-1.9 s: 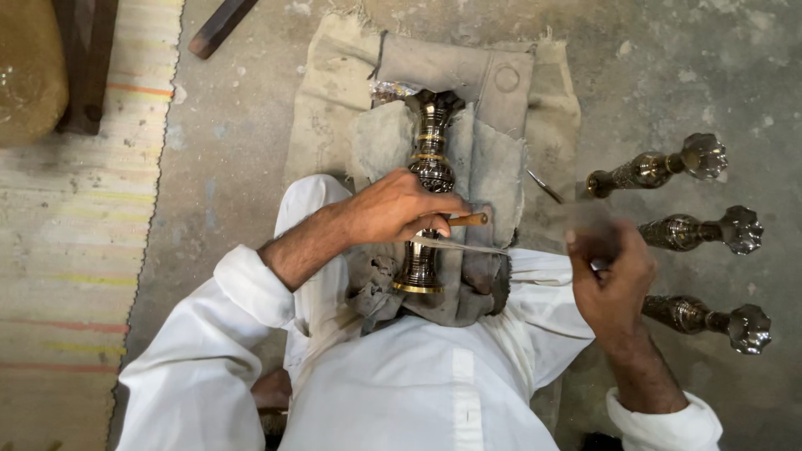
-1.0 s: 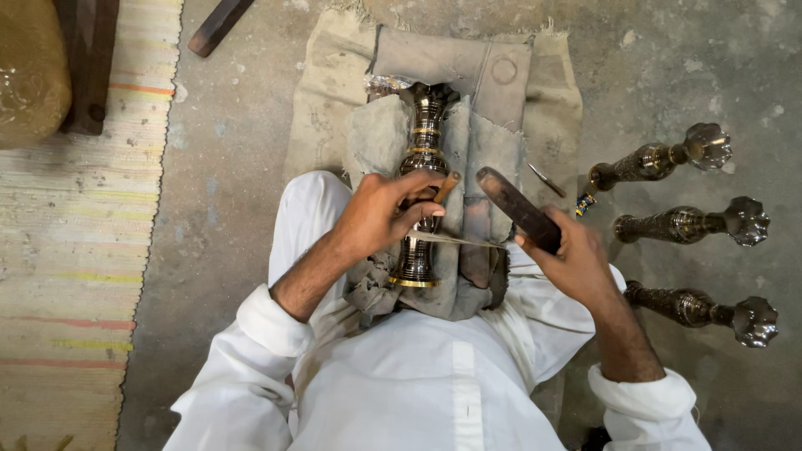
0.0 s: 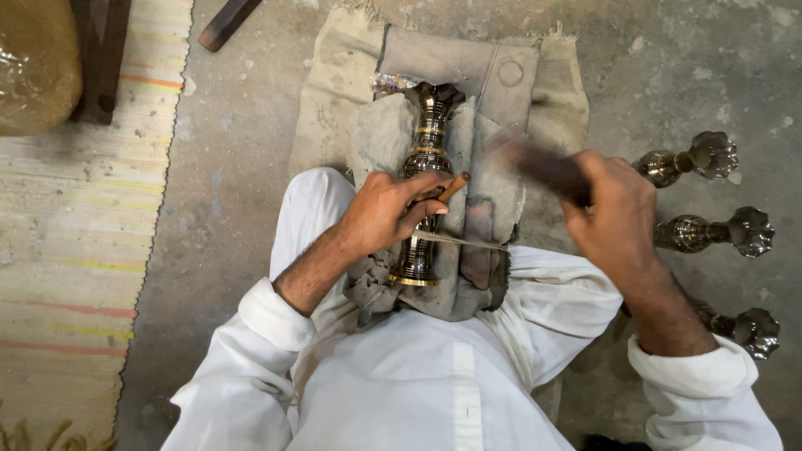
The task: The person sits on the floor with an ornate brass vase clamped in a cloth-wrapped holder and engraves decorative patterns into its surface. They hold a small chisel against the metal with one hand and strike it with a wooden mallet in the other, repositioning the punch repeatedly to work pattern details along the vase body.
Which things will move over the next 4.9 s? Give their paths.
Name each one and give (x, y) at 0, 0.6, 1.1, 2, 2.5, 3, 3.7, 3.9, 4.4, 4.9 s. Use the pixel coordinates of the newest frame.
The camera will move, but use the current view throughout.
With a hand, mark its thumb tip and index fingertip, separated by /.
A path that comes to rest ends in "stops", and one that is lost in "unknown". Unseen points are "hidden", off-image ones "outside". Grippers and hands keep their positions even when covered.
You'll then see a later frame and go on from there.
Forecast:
dark wooden mallet stick: (564, 178) (571, 195) (559, 153) (577, 159) (571, 159) (582, 144) (562, 176) (538, 193) (520, 209) (526, 167)
small orange-handled chisel: (449, 189) (437, 185) (435, 180) (441, 185) (443, 183) (450, 184) (411, 177) (392, 172) (426, 182) (424, 182)
left hand: (446, 208)/(446, 181) (441, 206)/(441, 175) (439, 202)/(430, 170) (439, 201)/(434, 170) (442, 203)/(440, 172) (446, 204)/(445, 173) (425, 192)/(417, 164) (407, 195)/(395, 169) (436, 201)/(427, 168) (427, 200)/(422, 169)
right hand: (561, 192)/(567, 169) (565, 206)/(564, 184) (562, 169)/(558, 144) (561, 167)/(569, 148) (563, 168)/(571, 148) (568, 170)/(579, 151) (556, 193)/(564, 174) (523, 229)/(531, 215) (511, 245)/(517, 236) (524, 184)/(539, 167)

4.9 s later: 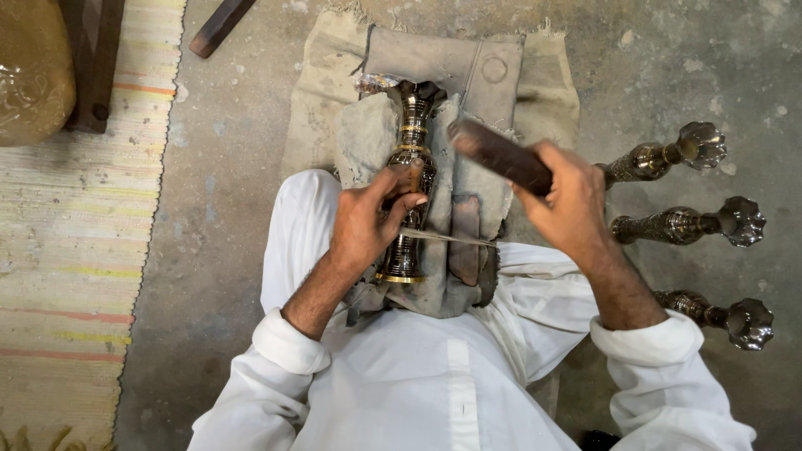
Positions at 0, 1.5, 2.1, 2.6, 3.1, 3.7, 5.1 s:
dark wooden mallet stick: (514, 163) (540, 139) (534, 139) (532, 139) (562, 141) (552, 159) (562, 169)
small orange-handled chisel: (412, 180) (407, 189) (411, 188) (411, 189) (387, 184) (420, 188) (424, 189)
left hand: (416, 198)/(410, 168) (420, 204)/(399, 190) (421, 204)/(400, 190) (418, 205)/(401, 186) (410, 197)/(395, 173) (425, 208)/(418, 176) (421, 206)/(417, 180)
right hand: (512, 180)/(526, 163) (536, 143)/(526, 123) (534, 146)/(532, 121) (545, 149)/(531, 128) (545, 154)/(539, 127) (550, 168)/(551, 150) (549, 181)/(553, 156)

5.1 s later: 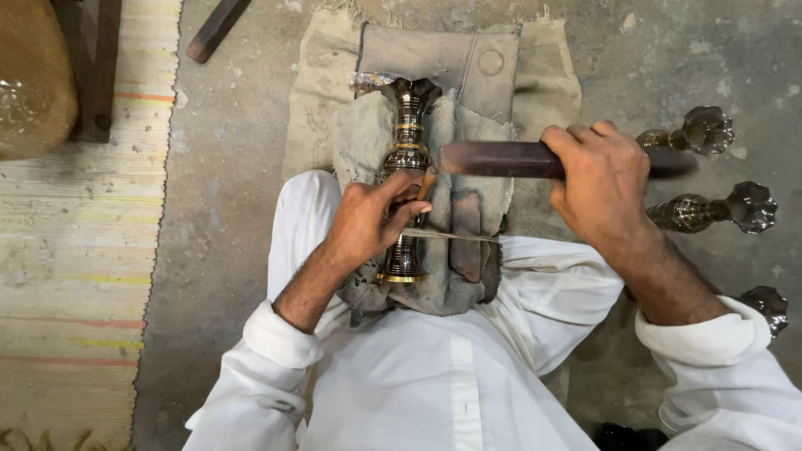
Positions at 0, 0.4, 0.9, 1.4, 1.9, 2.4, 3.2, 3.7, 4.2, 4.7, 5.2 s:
dark wooden mallet stick: (564, 160) (532, 151) (521, 125) (535, 122) (510, 110) (547, 120) (512, 178) (579, 146) (529, 183) (582, 154) (552, 184)
small orange-handled chisel: (425, 187) (398, 197) (401, 194) (399, 194) (403, 192) (406, 190) (438, 190) (447, 191) (449, 190) stops
left hand: (422, 203)/(417, 178) (411, 209)/(396, 184) (413, 207)/(392, 183) (414, 206)/(392, 190) (416, 205)/(397, 181) (416, 205)/(399, 178) (436, 210)/(437, 177) (440, 211)/(442, 185) (441, 208)/(445, 180) stops
right hand: (551, 173)/(554, 148) (530, 156)/(534, 141) (526, 134)/(515, 120) (519, 142)/(510, 120) (522, 136)/(518, 109) (529, 136)/(521, 108) (516, 202)/(528, 186) (536, 178)/(551, 170) (536, 197)/(551, 185) (538, 190)/(555, 182) (544, 198)/(553, 185)

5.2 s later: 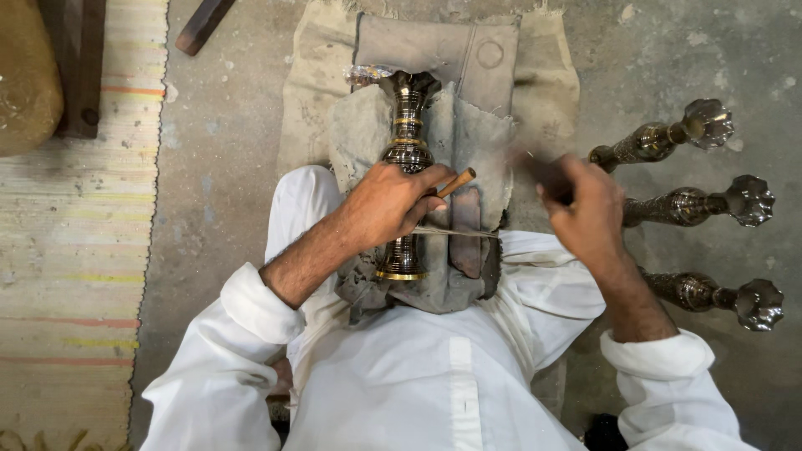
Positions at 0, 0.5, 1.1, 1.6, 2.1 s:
dark wooden mallet stick: (551, 178) (545, 185) (432, 290) (473, 245) (519, 172)
small orange-handled chisel: (454, 184) (414, 170) (384, 204) (382, 178) (428, 180)
left hand: (444, 203)/(449, 175) (419, 195)/(414, 162) (404, 216)/(392, 199) (400, 195)/(387, 169) (431, 199)/(422, 171)
right hand: (543, 192)/(552, 180) (542, 206)/(555, 191) (432, 293)/(433, 271) (452, 269)/(465, 254) (507, 202)/(523, 193)

